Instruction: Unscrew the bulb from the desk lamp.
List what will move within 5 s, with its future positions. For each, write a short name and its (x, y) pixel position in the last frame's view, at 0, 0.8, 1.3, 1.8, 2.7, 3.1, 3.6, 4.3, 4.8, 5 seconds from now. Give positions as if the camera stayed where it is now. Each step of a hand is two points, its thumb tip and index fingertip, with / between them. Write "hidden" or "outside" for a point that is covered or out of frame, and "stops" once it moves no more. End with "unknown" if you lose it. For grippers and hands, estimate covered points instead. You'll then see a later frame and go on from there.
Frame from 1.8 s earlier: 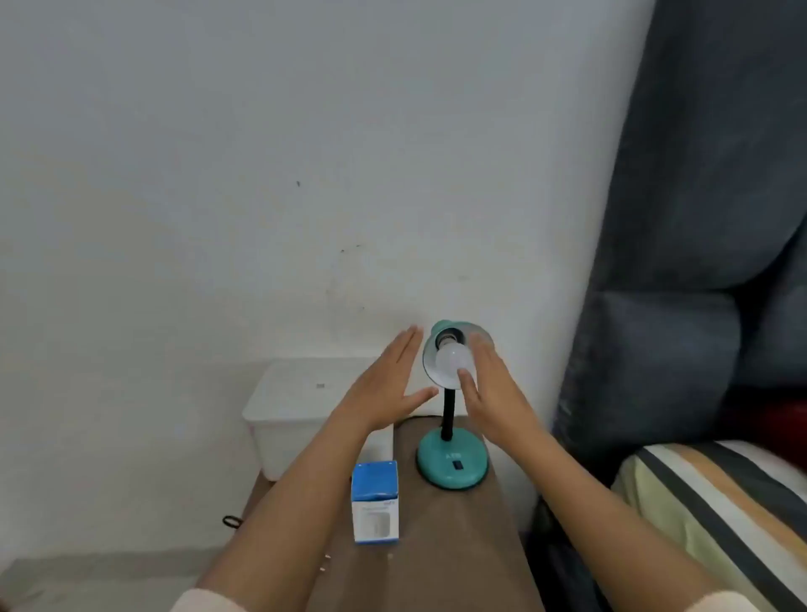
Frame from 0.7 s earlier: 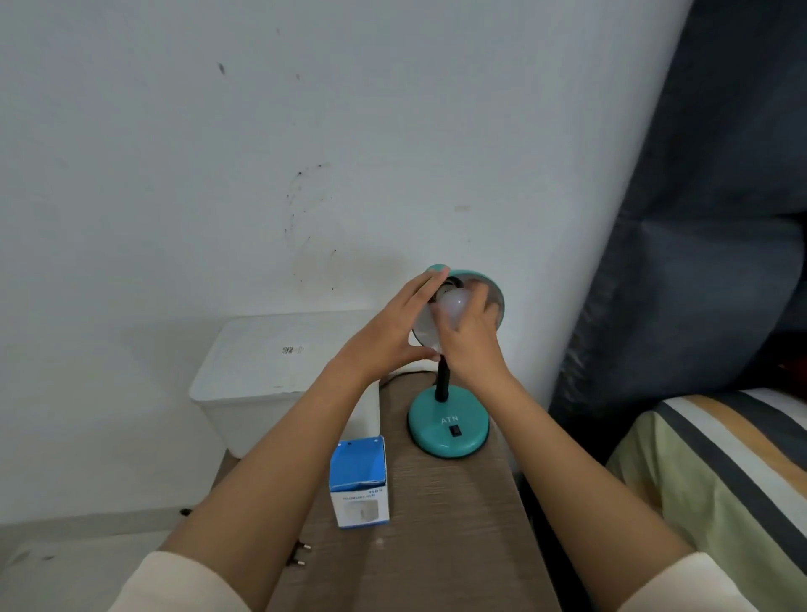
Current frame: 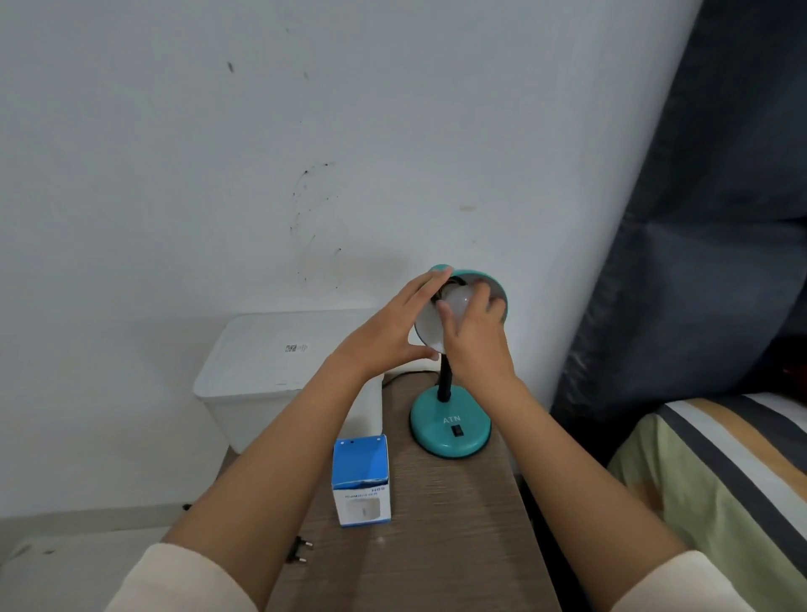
white light bulb: (458, 303) (463, 309) (460, 315) (466, 312) (458, 315) (460, 315) (456, 313) (473, 328) (464, 502) (450, 539)
left hand: (441, 352)/(444, 269) (442, 357)/(450, 273) (444, 357)/(449, 273) (445, 356)/(449, 275) (441, 356)/(446, 272) (440, 355)/(446, 273) (442, 354)/(444, 274) (442, 354)/(445, 268) (388, 468)/(356, 413) (381, 495)/(349, 434)
right hand: (437, 303)/(468, 275) (474, 352)/(451, 304) (449, 332)/(459, 288) (442, 307)/(475, 286) (450, 335)/(464, 281) (451, 337)/(448, 290) (435, 313)/(463, 285) (461, 342)/(476, 297) (445, 492)/(470, 450) (437, 528)/(460, 483)

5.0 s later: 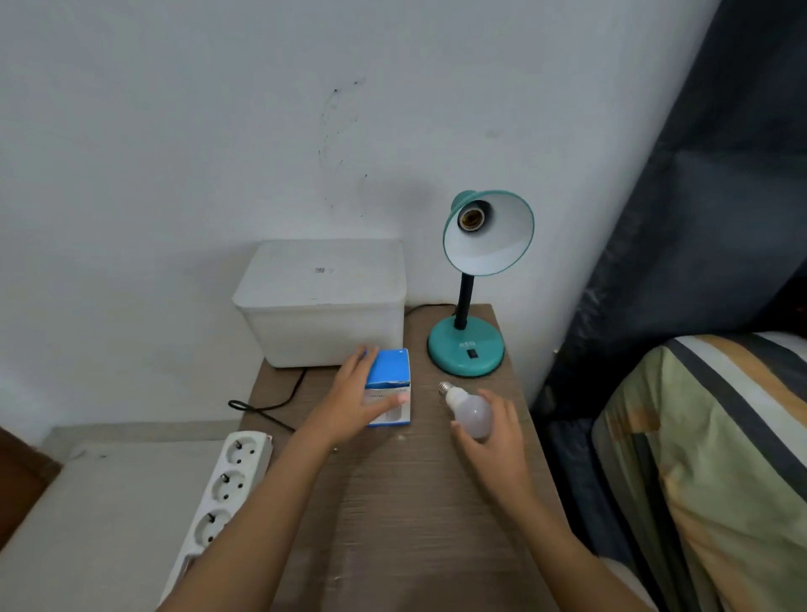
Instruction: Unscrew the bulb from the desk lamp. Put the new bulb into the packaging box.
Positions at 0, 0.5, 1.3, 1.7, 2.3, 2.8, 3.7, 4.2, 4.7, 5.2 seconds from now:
white light bulb: (469, 410) (457, 423) (471, 409) stops
white light bulb: hidden hidden hidden (388, 384) (383, 383) (396, 375) (431, 383) (436, 353) (438, 373) (434, 388)
blue and white bulb packaging box: (388, 386) (390, 383) (386, 382) (388, 392) (389, 399) (390, 397) (388, 397) (390, 395) (390, 400) (388, 405)
left hand: (404, 393)/(374, 345) (397, 393)/(370, 343) (389, 394)/(369, 344) (388, 409)/(367, 346) (391, 414)/(367, 353) (392, 410)/(364, 349) (388, 416)/(365, 351) (390, 416)/(373, 351) (391, 418)/(371, 362) (385, 416)/(377, 374)
right hand: (452, 423)/(474, 389) (444, 429)/(472, 386) (396, 366)/(394, 363) (400, 315)/(397, 319) (373, 395)/(382, 377) (382, 384)/(378, 360) (410, 379)/(420, 389) (416, 331)/(423, 342) (411, 368)/(419, 367) (407, 384)/(422, 386)

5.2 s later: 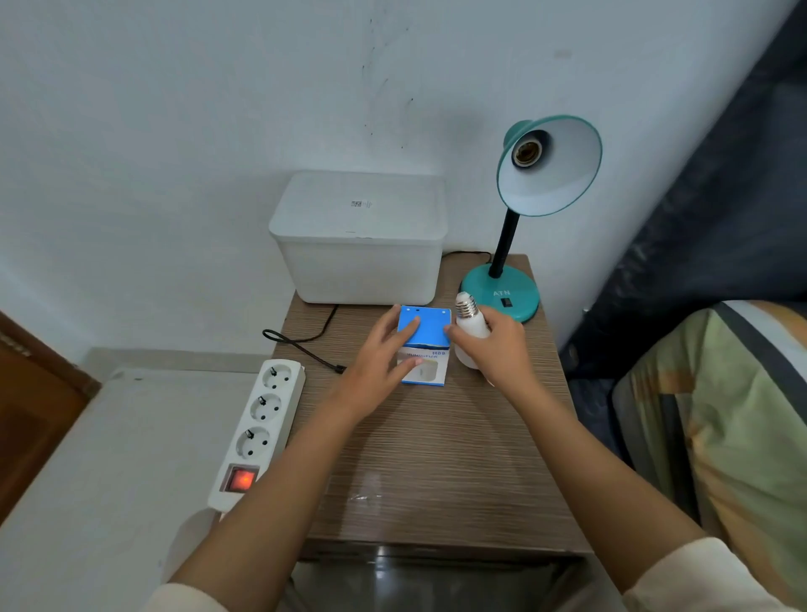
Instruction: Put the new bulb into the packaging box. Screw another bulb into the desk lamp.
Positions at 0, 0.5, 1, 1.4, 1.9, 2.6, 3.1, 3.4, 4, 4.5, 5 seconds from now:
white light bulb: (472, 332) (463, 331) (504, 315) (570, 184) (542, 181) (537, 177) (535, 168) (535, 165) (545, 167) (545, 155) (541, 164)
left hand: (419, 355)/(414, 314) (421, 352)/(416, 314) (416, 339)/(406, 300) (507, 219)/(500, 134) (532, 208)/(541, 109) (519, 203)/(536, 114) stops
right hand: (445, 325)/(459, 329) (442, 335)/(453, 322) (488, 315)/(505, 303) (552, 187)/(565, 179) (523, 197)/(546, 168) (520, 193)/(550, 170) (520, 174)/(548, 137) (522, 169)/(548, 135) (525, 178)/(560, 146) (536, 134)/(550, 173) (525, 163)/(558, 142)

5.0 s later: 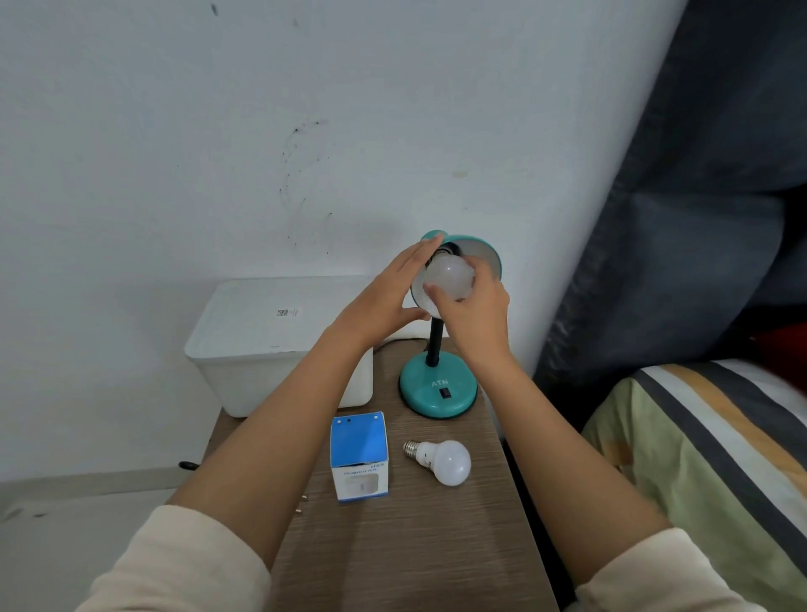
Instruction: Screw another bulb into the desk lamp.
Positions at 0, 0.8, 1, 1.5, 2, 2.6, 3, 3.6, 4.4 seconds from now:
right hand: (433, 277)/(462, 254) (430, 274)/(461, 278) (441, 266)/(474, 252) (435, 257)/(460, 268) (454, 261)/(473, 260) (437, 263)/(464, 262) (441, 262)/(461, 271) (441, 264)/(471, 267) (430, 276)/(468, 257)

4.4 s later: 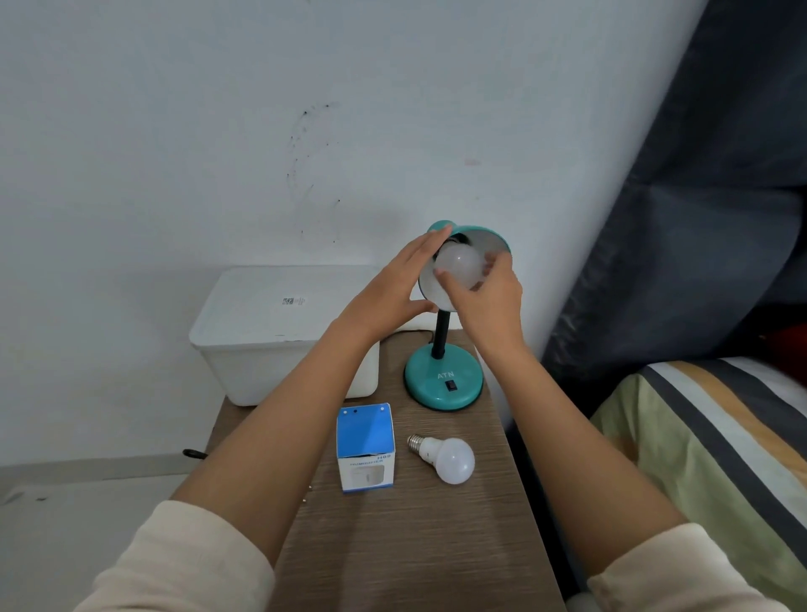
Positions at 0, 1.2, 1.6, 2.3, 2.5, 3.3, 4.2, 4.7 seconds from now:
right hand: (441, 266)/(481, 248) (446, 268)/(468, 240) (455, 256)/(465, 275) (456, 253)/(462, 282) (444, 264)/(477, 241) (447, 264)/(471, 237) (433, 275)/(471, 255) (439, 271)/(470, 247)

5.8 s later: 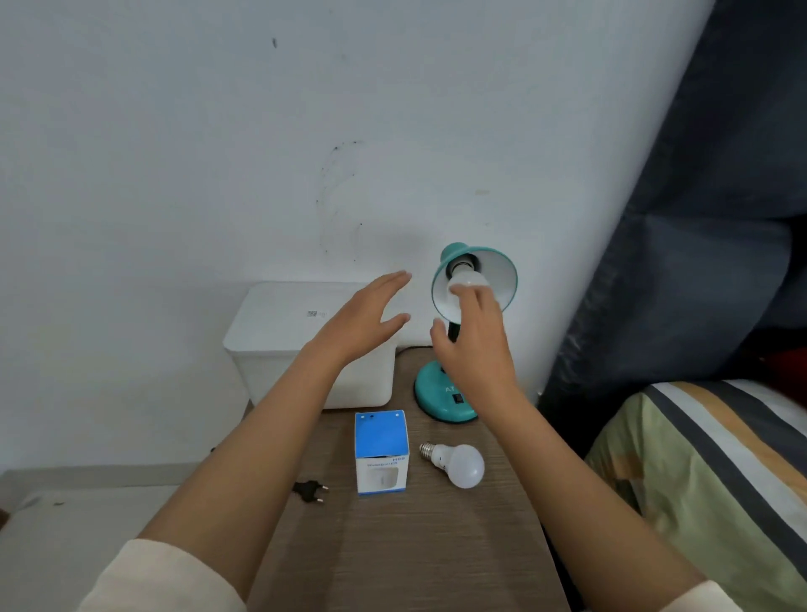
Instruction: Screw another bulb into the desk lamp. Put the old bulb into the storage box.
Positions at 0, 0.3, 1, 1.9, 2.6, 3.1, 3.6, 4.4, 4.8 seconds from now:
white light bulb: (456, 463) (456, 463) (456, 463) (456, 463) (456, 463) (456, 463) (456, 463) (448, 420) (362, 325)
white storage box lid: (310, 315) (310, 315) (317, 309) (337, 546) outside outside (382, 611) (372, 599) (372, 599)
left hand: (410, 310)/(410, 268) (322, 316)/(308, 299) (274, 315)/(256, 309) (248, 576)/(217, 540) outside outside/(266, 611) (304, 574)/(271, 548) (293, 346)/(236, 323) (291, 343)/(232, 318)
right hand: (441, 317)/(452, 285) (378, 345)/(392, 327) (367, 314)/(388, 304) (423, 552)/(450, 500) outside/(476, 598) outside/(476, 588) (460, 555)/(474, 525) (438, 428)/(457, 402) (354, 338)/(367, 308)

